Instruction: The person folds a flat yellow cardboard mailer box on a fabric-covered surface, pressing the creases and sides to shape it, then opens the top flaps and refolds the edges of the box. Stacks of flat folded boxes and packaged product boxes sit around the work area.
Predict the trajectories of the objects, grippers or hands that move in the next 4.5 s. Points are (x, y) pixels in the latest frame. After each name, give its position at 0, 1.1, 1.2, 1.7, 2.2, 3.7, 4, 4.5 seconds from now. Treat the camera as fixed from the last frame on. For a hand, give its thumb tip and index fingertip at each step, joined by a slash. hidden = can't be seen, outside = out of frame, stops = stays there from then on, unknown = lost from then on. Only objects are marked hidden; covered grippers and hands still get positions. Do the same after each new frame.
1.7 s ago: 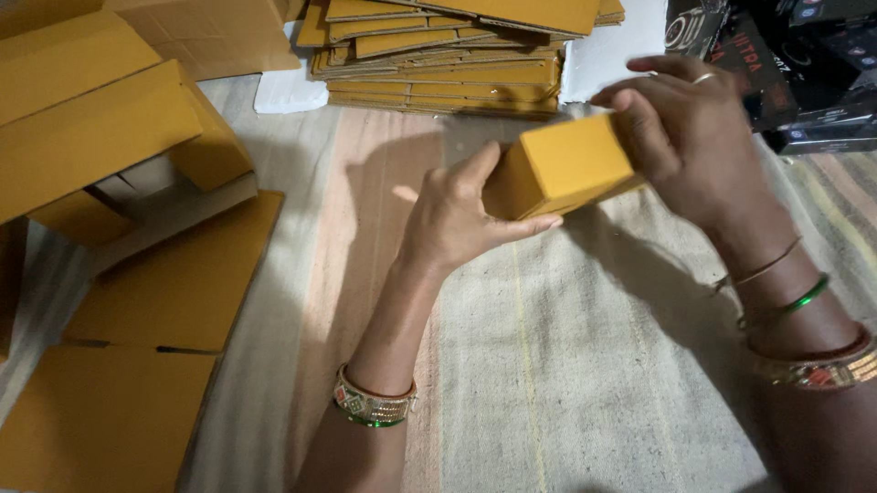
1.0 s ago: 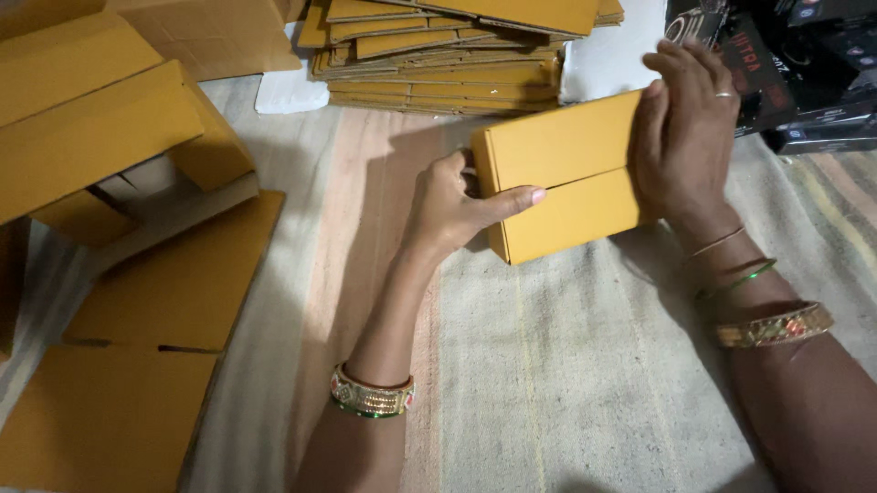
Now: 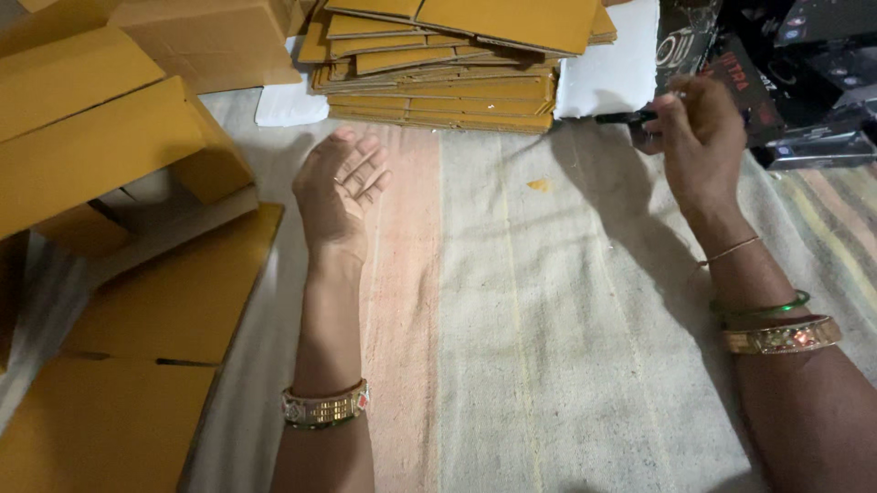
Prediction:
yellow cardboard mailer box: (500, 18) (496, 106) (506, 101) (560, 121) (588, 139) (586, 185) (586, 184) (592, 181)
left hand: (340, 137)/(350, 132) (413, 148)/(386, 130) (410, 148)/(381, 126) (466, 164)/(427, 103) (443, 162)/(425, 109) (489, 202)/(458, 117) (459, 182)/(490, 175) (463, 194)/(478, 186)
right hand: (665, 98)/(672, 81) (642, 145)/(637, 140) (654, 147)/(646, 138) (720, 95)/(658, 112) (718, 117)/(692, 105) (661, 158)/(665, 58) (751, 104)/(653, 119) (731, 114)/(665, 136)

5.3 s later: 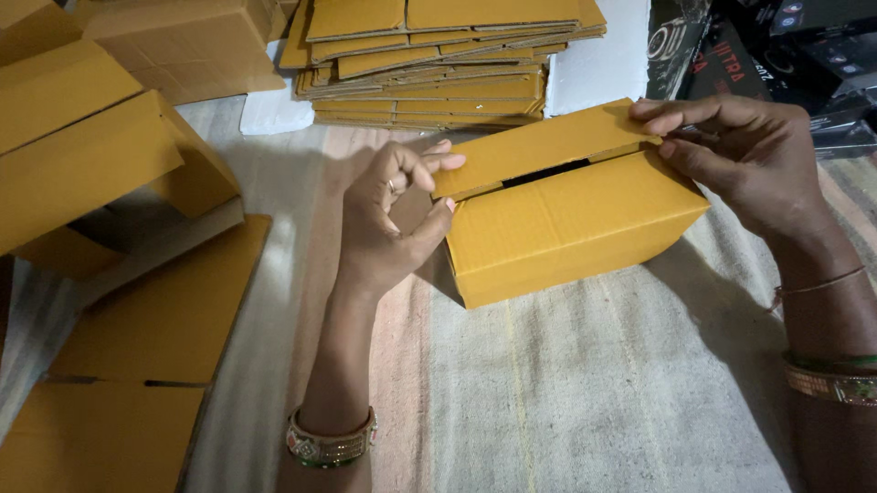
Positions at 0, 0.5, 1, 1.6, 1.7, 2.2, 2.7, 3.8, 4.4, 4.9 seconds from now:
yellow cardboard mailer box: (566, 199) (560, 200) (562, 199) (561, 202) (561, 202) (562, 194) (552, 201) (553, 203) (559, 194) (571, 139)
left hand: (447, 202)/(427, 191) (460, 197)/(462, 183) (440, 211)/(468, 186) (441, 208)/(459, 164) (443, 203)/(459, 161) (532, 213)/(502, 159) (520, 203)/(454, 147) (467, 195)/(452, 157) (464, 188)/(476, 192) (476, 225)/(460, 151)
right hand: (667, 143)/(656, 134) (645, 160)/(644, 135) (518, 241)/(503, 179) (630, 162)/(628, 128) (612, 174)/(622, 128) (537, 222)/(523, 156) (614, 168)/(623, 109) (609, 164)/(616, 114) (642, 138)/(623, 148) (655, 183)/(654, 118)

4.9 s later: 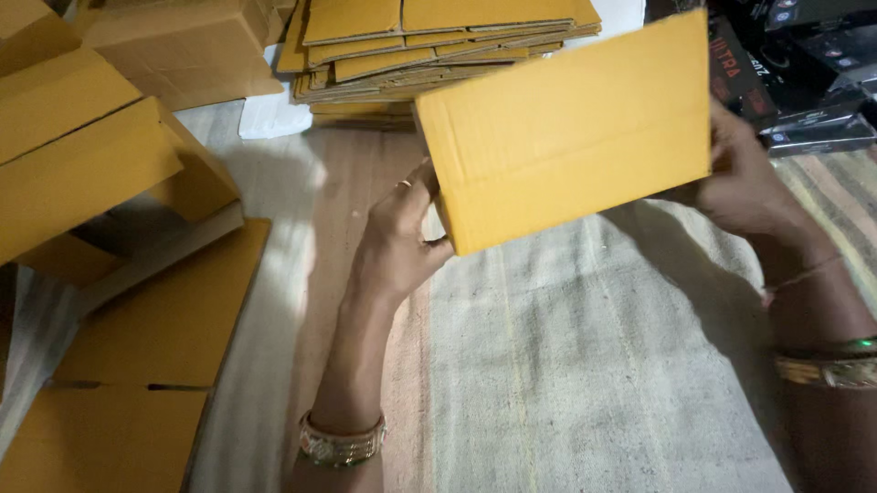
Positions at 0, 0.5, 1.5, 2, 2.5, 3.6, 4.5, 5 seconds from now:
yellow cardboard mailer box: (569, 137) (557, 195) (549, 211) (554, 220) (550, 221) (532, 222) (537, 229) (541, 226)
left hand: (475, 225)/(458, 151) (469, 278)/(467, 198) (471, 242)/(411, 175) (475, 245)/(458, 215) (473, 221)/(461, 229) (552, 199)/(533, 143) (482, 197)/(418, 181) (478, 199)/(435, 178)
right hand: (654, 179)/(651, 115) (646, 225)/(626, 168) (623, 206)/(654, 82) (627, 189)/(619, 155) (601, 184)/(597, 169) (549, 197)/(545, 147) (596, 159)/(620, 189) (599, 151)/(604, 157)

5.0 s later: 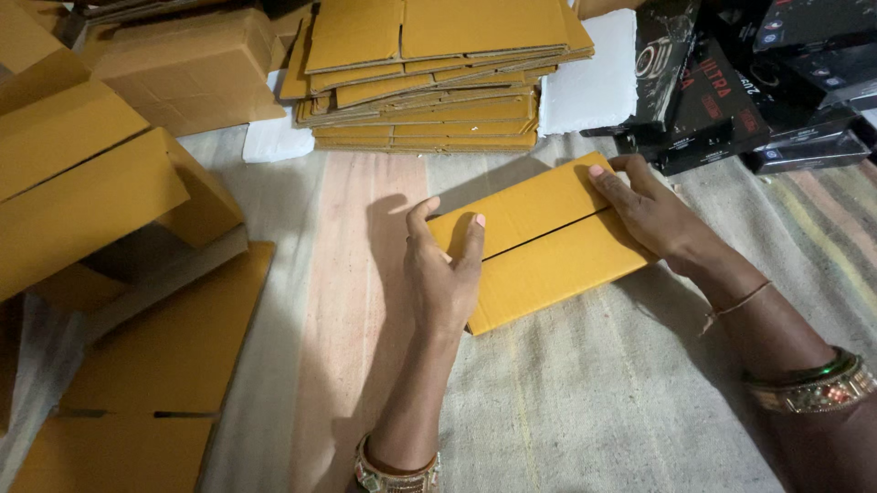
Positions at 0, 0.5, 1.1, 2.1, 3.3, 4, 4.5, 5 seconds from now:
yellow cardboard mailer box: (541, 242) (545, 214) (527, 213) (517, 216) (540, 216) (548, 216) (528, 220) (539, 210)
left hand: (478, 217)/(435, 197) (478, 225)/(469, 219) (561, 265)/(462, 163) (611, 260)/(569, 137) (490, 210)/(476, 203) (485, 212)/(473, 208) (479, 206)/(470, 209) (481, 209)/(465, 196)
right hand: (596, 168)/(601, 172) (626, 141)/(598, 131) (604, 137)/(585, 137) (588, 138)/(565, 136) (621, 140)/(615, 147) (484, 259)/(474, 191) (557, 184)/(566, 127) (612, 131)/(583, 130)

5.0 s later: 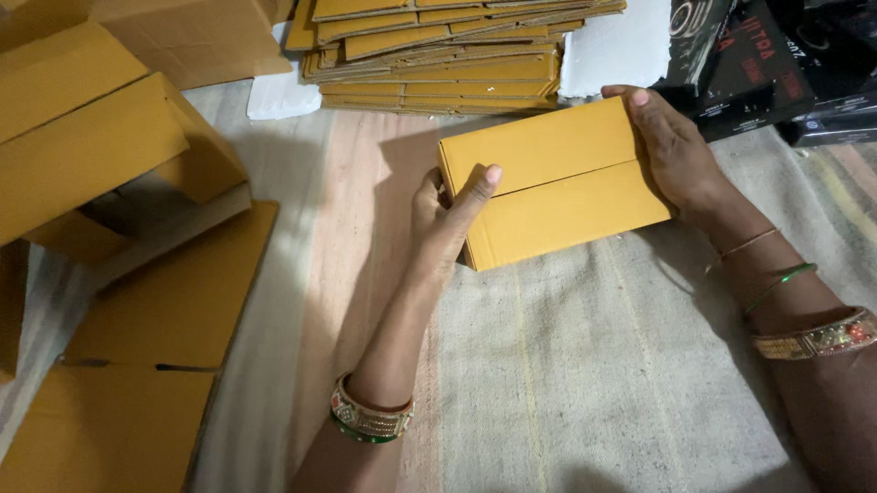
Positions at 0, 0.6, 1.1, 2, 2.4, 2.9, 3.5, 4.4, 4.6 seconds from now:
yellow cardboard mailer box: (554, 181) (553, 181) (541, 182) (529, 180) (530, 184) (535, 187) (541, 191) (532, 178) (522, 184)
left hand: (494, 175)/(477, 164) (486, 168)/(442, 152) (611, 249)/(556, 108) (591, 250)/(522, 116) (501, 181)/(416, 137) (485, 184)/(473, 175) (481, 177)/(469, 177) (582, 236)/(492, 117) (620, 242)/(566, 100)
right hand: (638, 97)/(606, 97) (634, 91)/(607, 100) (615, 89)/(594, 97) (601, 99)/(587, 105) (605, 98)/(588, 110) (614, 112)/(619, 79) (534, 151)/(530, 102) (603, 92)/(580, 98) (600, 94)/(577, 94)

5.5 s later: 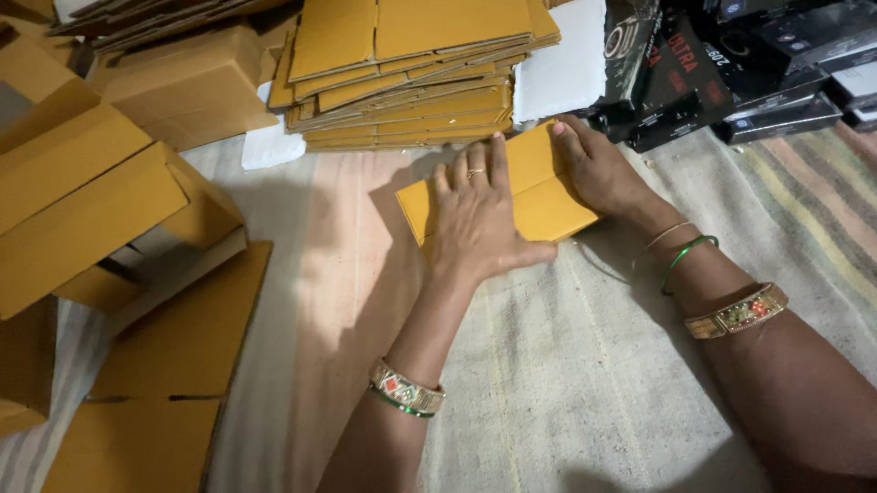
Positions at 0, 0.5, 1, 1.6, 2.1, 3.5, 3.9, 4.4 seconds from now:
left hand: (550, 253)/(489, 137) (473, 204)/(381, 175) (460, 203)/(453, 195) (463, 207)/(446, 199) (464, 204)/(433, 188) (558, 250)/(471, 142) (462, 193)/(415, 181) (455, 190)/(449, 182)
right hand: (547, 114)/(535, 123) (557, 115)/(547, 117) (539, 144)/(537, 103) (505, 166)/(498, 123) (569, 112)/(547, 100) (546, 110)/(534, 111) (551, 101)/(534, 107) (568, 96)/(547, 104)

